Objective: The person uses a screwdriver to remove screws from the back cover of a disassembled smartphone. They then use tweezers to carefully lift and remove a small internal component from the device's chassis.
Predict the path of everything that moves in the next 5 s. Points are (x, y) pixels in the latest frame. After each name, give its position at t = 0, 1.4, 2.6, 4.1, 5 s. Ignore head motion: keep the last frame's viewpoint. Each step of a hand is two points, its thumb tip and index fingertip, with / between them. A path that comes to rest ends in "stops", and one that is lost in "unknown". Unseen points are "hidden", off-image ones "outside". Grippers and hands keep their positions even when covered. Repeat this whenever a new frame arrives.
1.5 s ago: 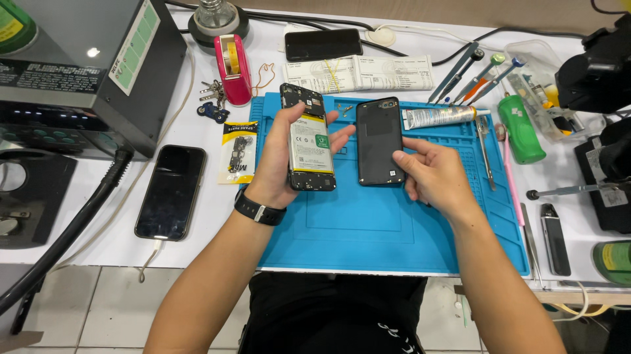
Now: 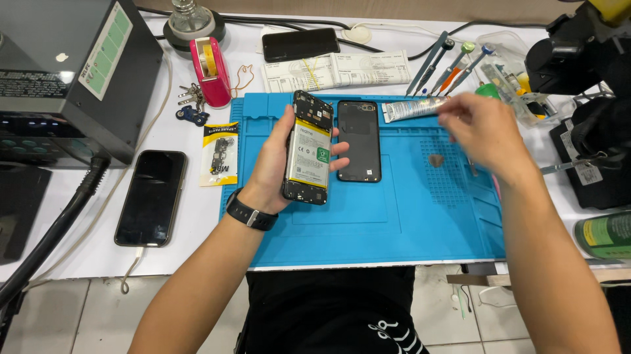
opened smartphone chassis with battery: (309, 148) (324, 172) stops
silver screwdriver with black cap: (432, 68) (456, 67) (372, 133) (373, 141) (374, 139)
left hand: (289, 108)/(332, 118) (313, 121)/(354, 142) (307, 119)/(347, 142) (317, 124)/(332, 122) (312, 124)/(332, 121)
right hand: (443, 118)/(437, 117) (430, 69)/(458, 52) (357, 135)/(383, 125) (372, 152)/(368, 132) (375, 141)/(370, 111)

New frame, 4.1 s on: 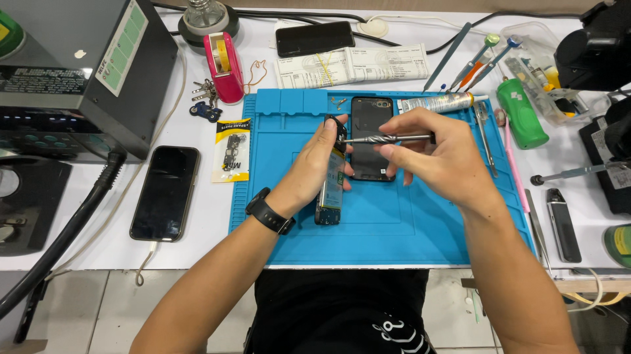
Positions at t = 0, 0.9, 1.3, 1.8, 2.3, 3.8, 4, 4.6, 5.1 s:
silver screwdriver with black cap: (388, 139) (390, 136) (389, 140) (389, 138) (405, 132) (395, 146) (391, 149) (402, 146) (402, 144)
left hand: (330, 121)/(345, 119) (325, 121)/(346, 118) (321, 120)/(347, 118) (321, 118)/(350, 119) (317, 113)/(343, 117) (330, 115)/(368, 129) (330, 117)/(361, 130) (334, 115)/(364, 126) (337, 117)/(365, 126)
right hand: (387, 151)/(384, 129) (390, 139)/(386, 108) (392, 134)/(383, 121) (387, 147)/(380, 118) (410, 131)/(409, 126) (394, 140)/(403, 145) (392, 138)/(396, 148) (392, 153)/(399, 145) (403, 137)/(398, 140)

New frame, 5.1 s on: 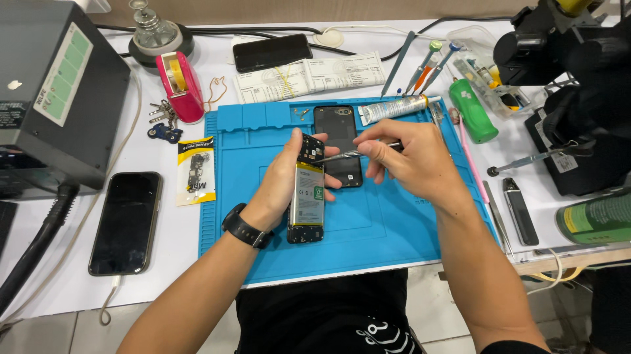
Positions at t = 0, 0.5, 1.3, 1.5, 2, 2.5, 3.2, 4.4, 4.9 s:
opened smartphone chassis with battery: (308, 189) (303, 188) (300, 187) (299, 187) stops
silver screwdriver with black cap: (360, 152) (356, 152) (353, 151) (353, 149) (357, 148) (355, 149) (363, 139) (360, 150) (357, 151)
left hand: (295, 131)/(326, 136) (289, 128)/(321, 133) (285, 126)/(318, 132) (284, 127)/(318, 133) stops
right hand: (359, 145)/(357, 148) (359, 143)/(354, 143) (355, 150)/(348, 131) (358, 154)/(349, 137) (363, 153)/(356, 139) (362, 153)/(355, 139) (373, 141)/(368, 131) (367, 148)/(363, 145) (360, 146)/(359, 146)

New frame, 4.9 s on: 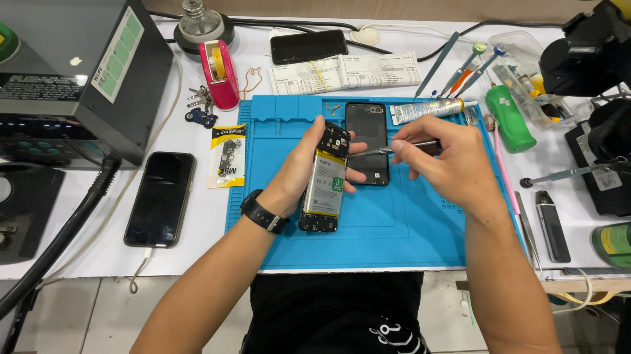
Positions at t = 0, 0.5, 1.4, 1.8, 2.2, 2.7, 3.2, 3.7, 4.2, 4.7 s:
silver screwdriver with black cap: (392, 148) (389, 154) (384, 147) (387, 150) (387, 150) (385, 148) (386, 147) (394, 141) (399, 144) (406, 136)
left hand: (318, 118)/(355, 133) (319, 120)/(346, 132) (319, 119)/(346, 132) (320, 118)/(347, 132) (320, 118)/(348, 132) (319, 119)/(347, 132) (320, 119)/(347, 133) (317, 118)/(344, 137) (332, 123)/(367, 147) (330, 122)/(365, 147)
right hand: (396, 144)/(394, 144) (387, 148)/(392, 168) (381, 158)/(380, 122) (392, 145)/(383, 135) (389, 141)/(383, 135) (382, 149)/(384, 124) (390, 149)/(386, 128) (402, 145)/(397, 124) (402, 143)/(398, 124) (414, 129)/(413, 116)

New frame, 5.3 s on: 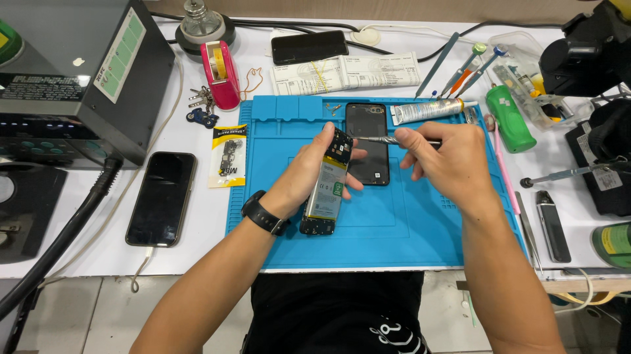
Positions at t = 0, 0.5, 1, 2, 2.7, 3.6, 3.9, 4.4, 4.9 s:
right hand: (400, 128)/(404, 153) (384, 145)/(394, 117) (390, 145)/(392, 130) (400, 130)/(392, 129) (403, 132)/(398, 116) (419, 132)/(412, 120) (412, 132)/(407, 119) (403, 127)/(407, 154) (388, 146)/(397, 126)

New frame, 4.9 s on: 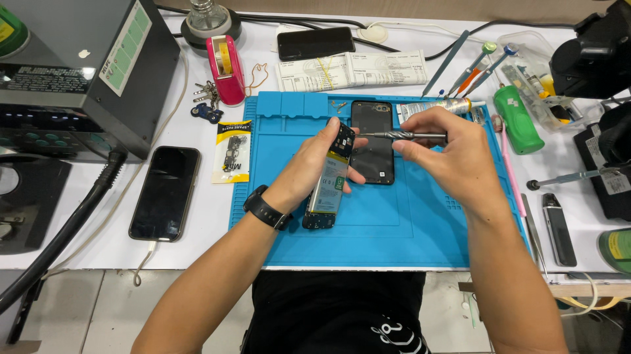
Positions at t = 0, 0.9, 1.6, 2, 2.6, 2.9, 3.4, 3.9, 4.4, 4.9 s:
right hand: (395, 145)/(404, 125) (406, 130)/(401, 121) (411, 128)/(401, 123) (406, 131)/(401, 122) (411, 132)/(404, 119) (414, 132)/(406, 120) (416, 131)/(408, 119) (409, 135)/(404, 123) (401, 132)/(402, 157) (398, 132)/(400, 151)

